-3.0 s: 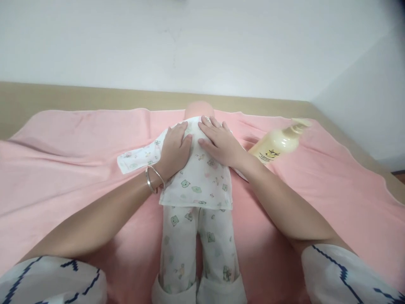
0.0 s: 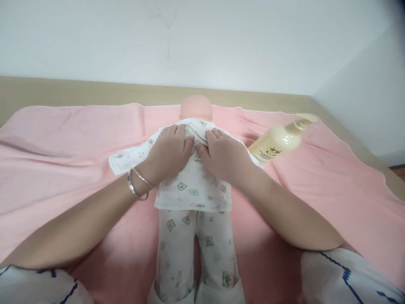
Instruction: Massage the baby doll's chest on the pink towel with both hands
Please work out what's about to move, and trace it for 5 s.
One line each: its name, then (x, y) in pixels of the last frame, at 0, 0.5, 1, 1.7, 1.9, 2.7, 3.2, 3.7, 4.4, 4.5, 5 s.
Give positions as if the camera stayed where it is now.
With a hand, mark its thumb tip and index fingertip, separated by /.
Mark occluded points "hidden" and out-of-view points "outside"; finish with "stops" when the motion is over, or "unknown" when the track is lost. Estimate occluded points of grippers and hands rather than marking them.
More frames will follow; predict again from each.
baby doll in white patterned pajamas: (194, 183) (193, 182) (193, 183) (193, 182) (193, 183) (209, 196) (197, 188) (196, 187) (195, 184) stops
left hand: (189, 140)/(189, 143) (189, 136)/(189, 143) (190, 135)/(190, 129) (191, 137)/(189, 135) (190, 137)/(189, 137) (195, 151)/(199, 160) (189, 145)/(191, 152) (194, 141)/(188, 128) (190, 137)/(183, 138) (190, 138)/(182, 136) (192, 139)/(189, 141)
right hand: (200, 143)/(206, 138) (197, 137)/(203, 137) (202, 136)/(203, 131) stops

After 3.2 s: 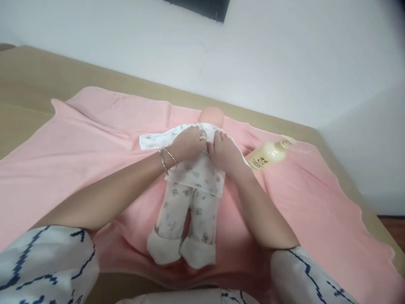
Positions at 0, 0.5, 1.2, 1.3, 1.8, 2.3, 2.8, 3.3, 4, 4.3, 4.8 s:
left hand: (200, 141)/(200, 146) (204, 139)/(202, 129) (201, 136)/(196, 136) (202, 136)/(195, 134) (203, 138)/(200, 139) (204, 137)/(200, 134) (201, 138)/(200, 130) (201, 138)/(198, 135) (200, 144)/(201, 149) (197, 135)/(196, 142) (202, 138)/(200, 146)
right hand: (209, 145)/(215, 135) (211, 135)/(214, 139) (207, 143)/(213, 143) (208, 141)/(213, 142) (211, 140)/(214, 139) (212, 136)/(215, 136) (210, 137)/(215, 133) (210, 138)/(215, 135) (211, 141)/(214, 137) (209, 145)/(213, 148) (213, 146)/(211, 150)

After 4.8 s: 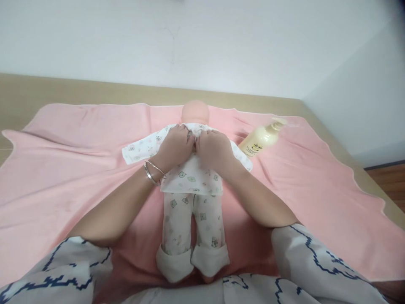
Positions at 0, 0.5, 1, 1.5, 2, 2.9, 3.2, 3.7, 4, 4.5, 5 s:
left hand: (191, 136)/(190, 145) (191, 135)/(191, 135) (192, 135)/(190, 132) (190, 133)/(186, 138) (190, 134)/(186, 142) (186, 134)/(188, 141) (186, 133)/(189, 133) (187, 134)/(189, 133) (187, 134)/(190, 134) (190, 137)/(190, 134) (186, 134)/(186, 138)
right hand: (204, 143)/(202, 146) (200, 135)/(204, 137) (200, 133)/(202, 134) (200, 135)/(202, 139) (197, 136)/(201, 136) (197, 139)/(201, 129) (197, 133)/(204, 124) (198, 133)/(202, 131) (198, 134)/(201, 133) (198, 134)/(203, 129) (197, 141)/(200, 138)

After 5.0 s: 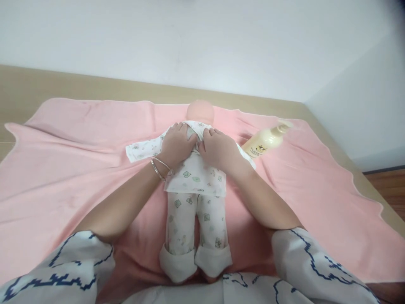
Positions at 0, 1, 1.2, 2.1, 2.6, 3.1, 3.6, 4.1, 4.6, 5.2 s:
left hand: (191, 134)/(190, 137) (193, 133)/(191, 131) (193, 133)/(192, 131) (190, 134)/(193, 137) (197, 138)/(197, 133) (197, 140)/(198, 130) (192, 134)/(197, 137) (193, 133)/(196, 128) (196, 142)/(195, 129) (194, 137)/(195, 131)
right hand: (202, 141)/(204, 137) (201, 132)/(209, 121) (202, 133)/(209, 121) (199, 144)/(204, 131) (204, 134)/(209, 126) (209, 136)/(207, 134) (203, 148)/(204, 132) (202, 138)/(205, 123) (203, 138)/(206, 124) (202, 143)/(198, 135)

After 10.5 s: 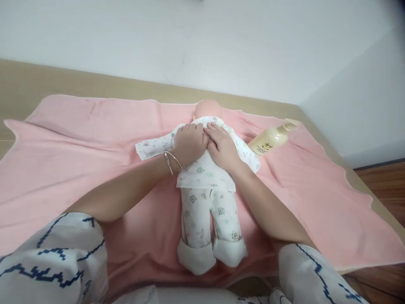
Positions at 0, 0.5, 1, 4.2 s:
left hand: (201, 134)/(200, 135) (264, 101)/(265, 108) unknown
right hand: (208, 142)/(201, 130) (294, 113)/(294, 92) (275, 114)/(268, 120) (191, 287)/(169, 230)

